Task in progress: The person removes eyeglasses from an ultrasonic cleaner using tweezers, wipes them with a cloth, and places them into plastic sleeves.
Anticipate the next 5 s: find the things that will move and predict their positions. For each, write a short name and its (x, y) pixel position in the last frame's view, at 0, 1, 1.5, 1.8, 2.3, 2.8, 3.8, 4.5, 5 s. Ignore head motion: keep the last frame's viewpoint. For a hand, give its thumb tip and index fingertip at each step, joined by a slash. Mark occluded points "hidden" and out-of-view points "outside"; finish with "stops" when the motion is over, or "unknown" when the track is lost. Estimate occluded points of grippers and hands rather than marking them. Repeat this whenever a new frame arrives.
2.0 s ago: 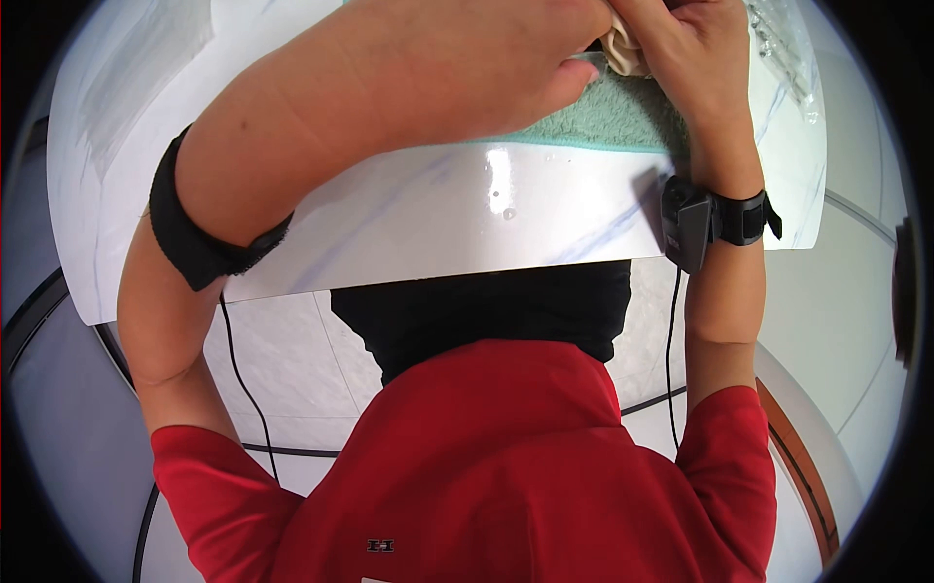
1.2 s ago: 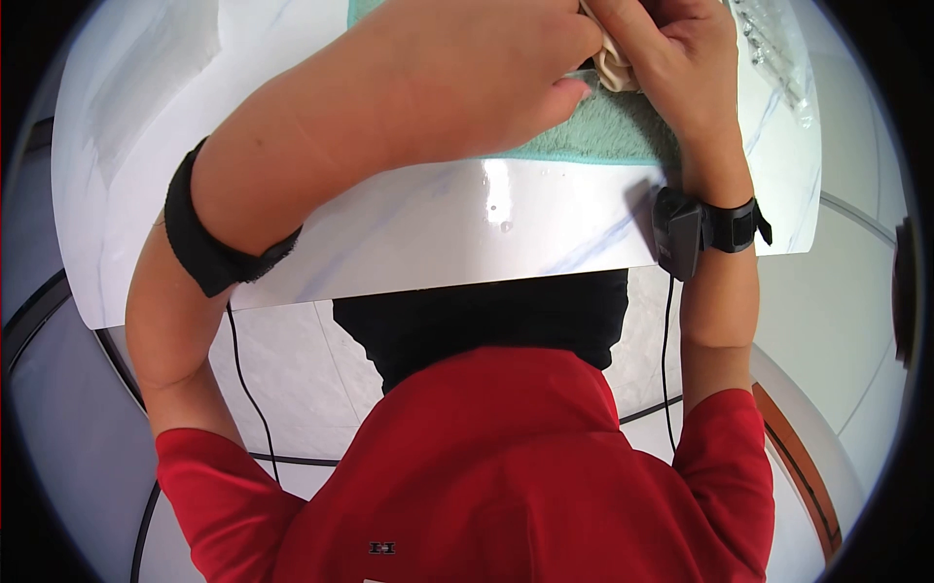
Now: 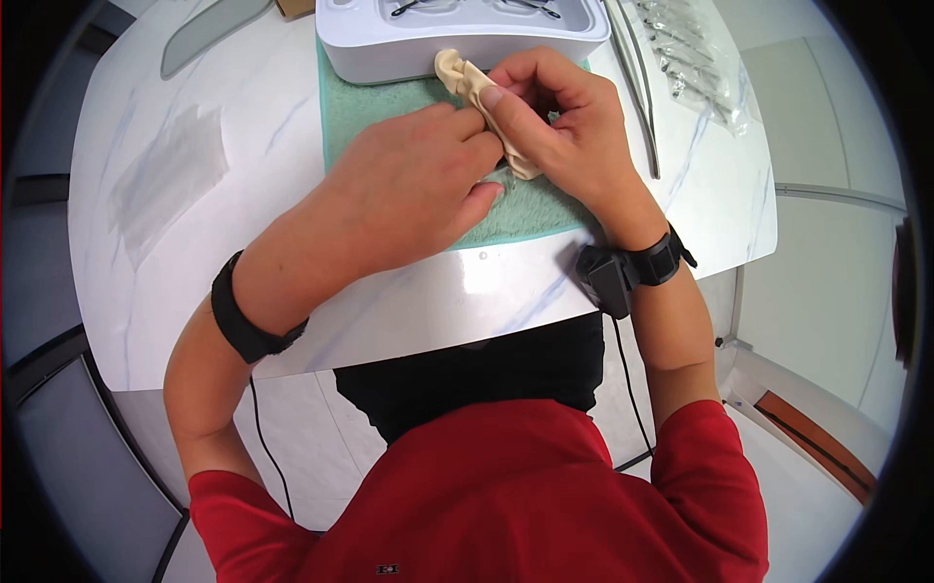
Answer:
beige cleaning cloth: (485, 105) (483, 108) (481, 107) (479, 109) (493, 128) (507, 150) (513, 160) (522, 157) (515, 168)
rimless eyeglasses with dark temples: (502, 168) (502, 168) (499, 169) (497, 169) (495, 171) (491, 173) (491, 172) (489, 174) (480, 182)
left hand: (491, 187)/(471, 172) (488, 188)/(468, 175) (487, 188)/(466, 175) (485, 188)/(464, 175) (480, 187)/(464, 174) (481, 199)/(462, 175) (482, 196)/(459, 173) (480, 195)/(459, 179) (470, 198)/(452, 190)
right hand: (484, 98)/(490, 92) (481, 99)/(490, 95) (483, 96)/(487, 92) (484, 97)/(494, 105) (479, 94)/(488, 106) (479, 93)/(483, 104) (476, 90)/(480, 105) (480, 87)/(481, 104) (473, 90)/(472, 110)

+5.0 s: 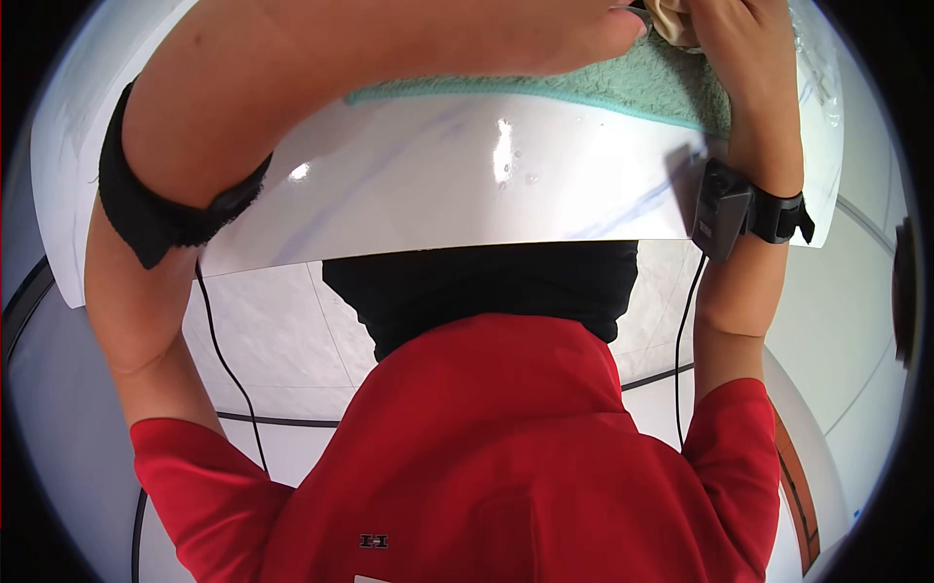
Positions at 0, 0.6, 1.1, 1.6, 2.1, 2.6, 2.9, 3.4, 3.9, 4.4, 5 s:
beige cleaning cloth: (670, 22) (672, 25) (673, 28) (674, 36) (686, 30) (699, 24) (707, 20) (739, 48) outside hidden hidden

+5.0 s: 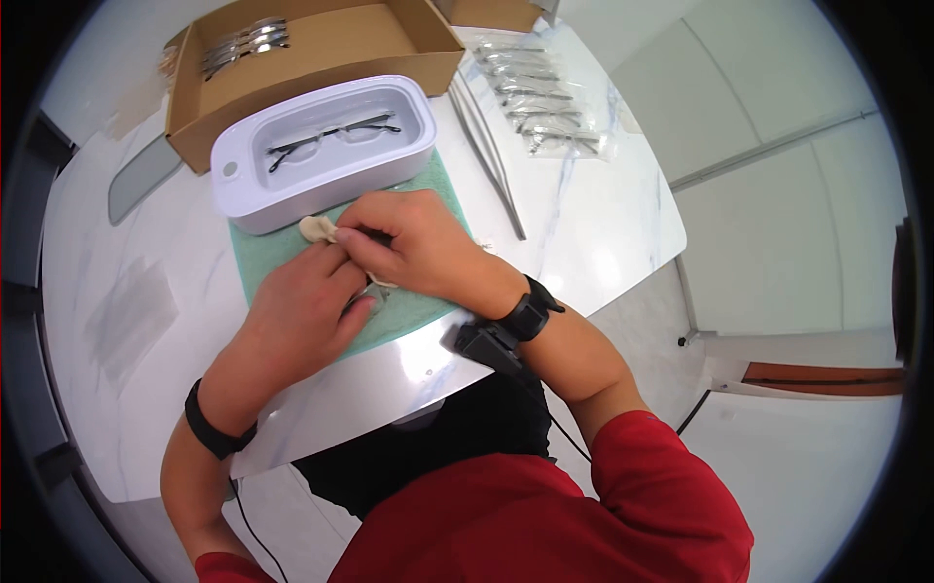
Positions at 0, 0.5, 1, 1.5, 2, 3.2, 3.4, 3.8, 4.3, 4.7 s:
beige cleaning cloth: (327, 233) (363, 219) (391, 178) (359, 202) (450, 140) hidden hidden (367, 266) stops
rimless eyeglasses with dark temples: (372, 290) (371, 280) (353, 249) (362, 251) (372, 218) (344, 279) (365, 275) (332, 265) (330, 270) (324, 268)
left hand: (363, 305)/(361, 282) (363, 304)/(350, 292) (345, 283)/(329, 281) (349, 267)/(343, 286) (346, 272)/(351, 284) (324, 323)/(303, 321) (328, 326)/(310, 324) (299, 322)/(283, 322) (133, 320)/(120, 318) (134, 302)/(118, 299)
right hand: (345, 237)/(347, 230) (358, 202)/(358, 196) (402, 161)/(399, 154) (376, 221)/(379, 201) (465, 125)/(462, 120) (369, 201)/(368, 204) (433, 136)/(396, 159) (409, 204)/(391, 196) (384, 197)/(377, 210) (378, 199)/(374, 212)

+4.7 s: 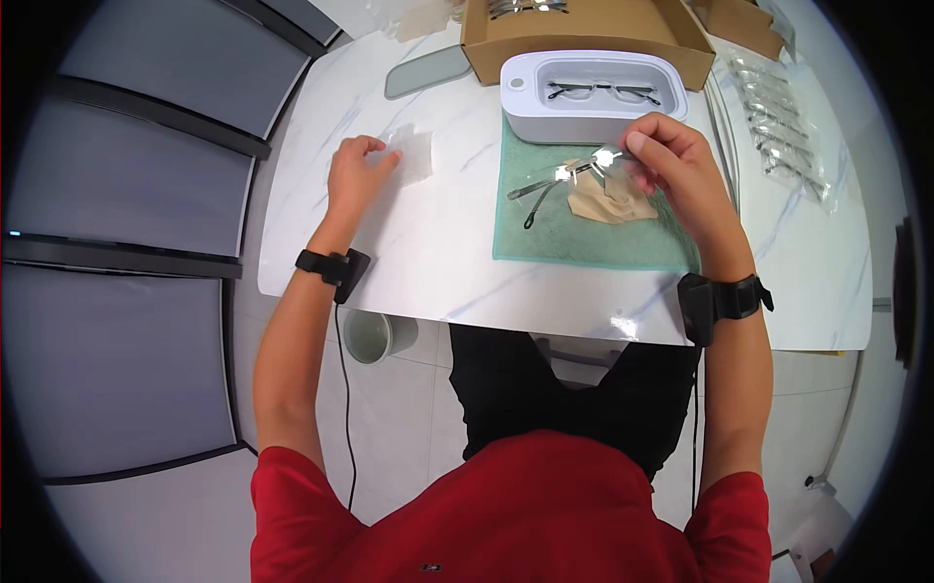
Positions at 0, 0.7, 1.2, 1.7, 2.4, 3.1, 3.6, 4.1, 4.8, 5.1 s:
rimless eyeglasses with dark temples: (576, 173) (572, 168) (559, 147) (595, 243) (585, 255) (575, 274) (561, 276) (546, 284) (543, 263) (519, 250)
clear plastic sleeve: (394, 157) (319, 134) (464, 238) (463, 227) (466, 229) (463, 239) (463, 238) (460, 239) (458, 229) (478, 239)
left hand: (395, 157)/(379, 150) (318, 137)/(316, 138) (471, 268)/(471, 255) (514, 267)/(498, 262) (499, 259)/(495, 263) (503, 263)/(499, 264) (504, 263)/(502, 261) (498, 254)/(494, 257) (507, 269)/(504, 270) (513, 274)/(508, 274)
right hand: (631, 138)/(625, 148) (629, 137)/(621, 146) (620, 134)/(612, 135) (656, 249)/(653, 240) (621, 287)/(634, 272) (601, 313)/(619, 309) (590, 320)/(605, 321) (578, 337)/(590, 337) (566, 308)/(584, 299) (554, 304)/(563, 287)

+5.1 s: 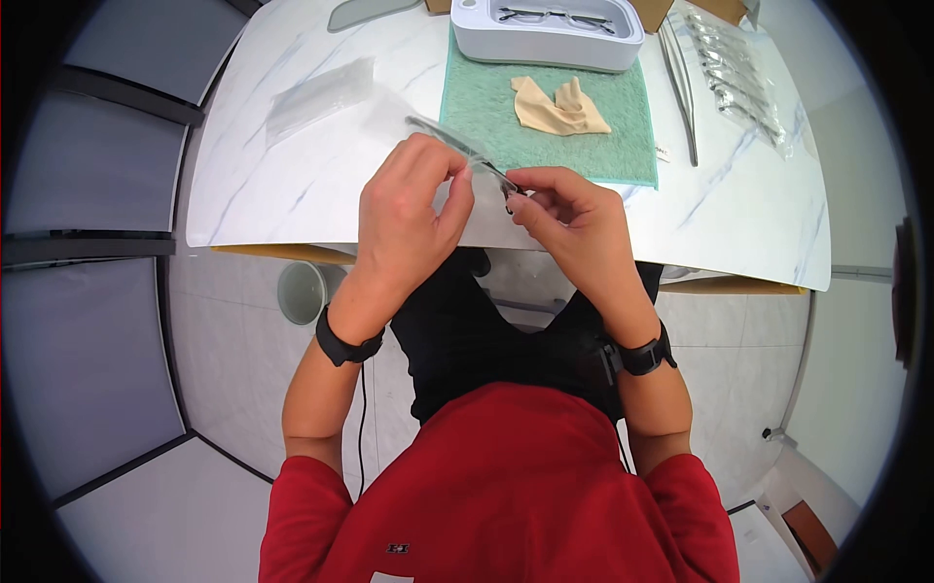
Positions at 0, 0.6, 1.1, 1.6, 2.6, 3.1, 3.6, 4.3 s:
rimless eyeglasses with dark temples: (467, 154) (476, 146) (509, 108) (497, 147) (770, 135) (766, 146) (750, 132) (750, 132)
clear plastic sleeve: (423, 137) (483, 153) (517, 119) (510, 155) (775, 136) (771, 146) (754, 134) (754, 134)
left hand: (461, 174)/(456, 171) (510, 203)/(518, 196) (454, 161)/(449, 139) (419, 131)/(449, 125) (515, 197)/(536, 199) (506, 202)/(522, 204) (444, 130)/(457, 115) (527, 108)/(533, 80)
right hand: (508, 207)/(516, 191) (528, 198)/(539, 178) (566, 183)/(584, 180) (607, 181)/(601, 167) (819, 142)/(812, 141) (800, 151)/(800, 151) (748, 98)/(750, 91) (697, 117)/(691, 105)

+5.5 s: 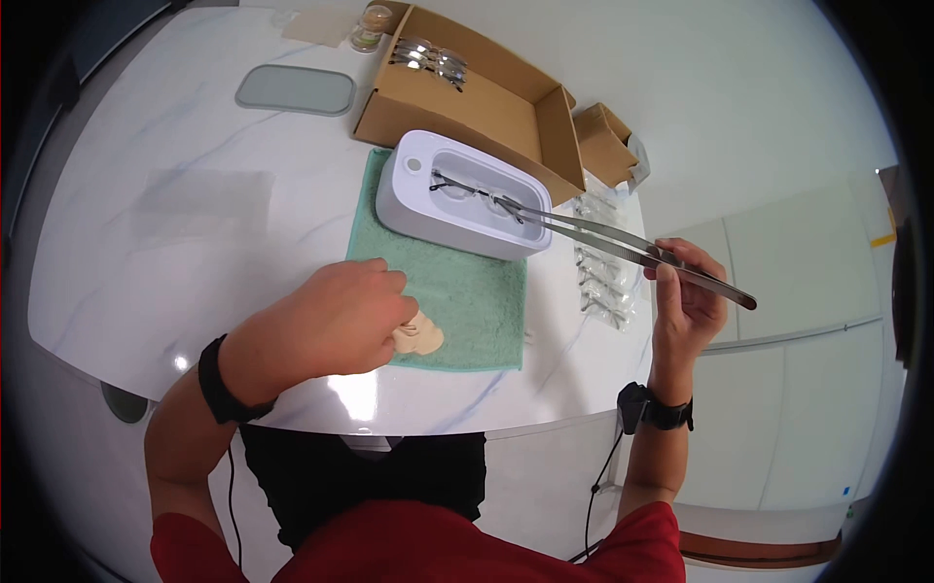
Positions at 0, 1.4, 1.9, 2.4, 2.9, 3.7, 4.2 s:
long metal tweezers: (630, 246) (591, 245) (590, 242) (592, 232) (597, 248) (600, 243) (604, 252)
right hand: (659, 269)/(679, 250) (606, 261)/(591, 242) (626, 254)/(608, 237) (638, 255)/(628, 235) (632, 288)/(631, 260) (638, 278)/(637, 251) (648, 290)/(648, 266)

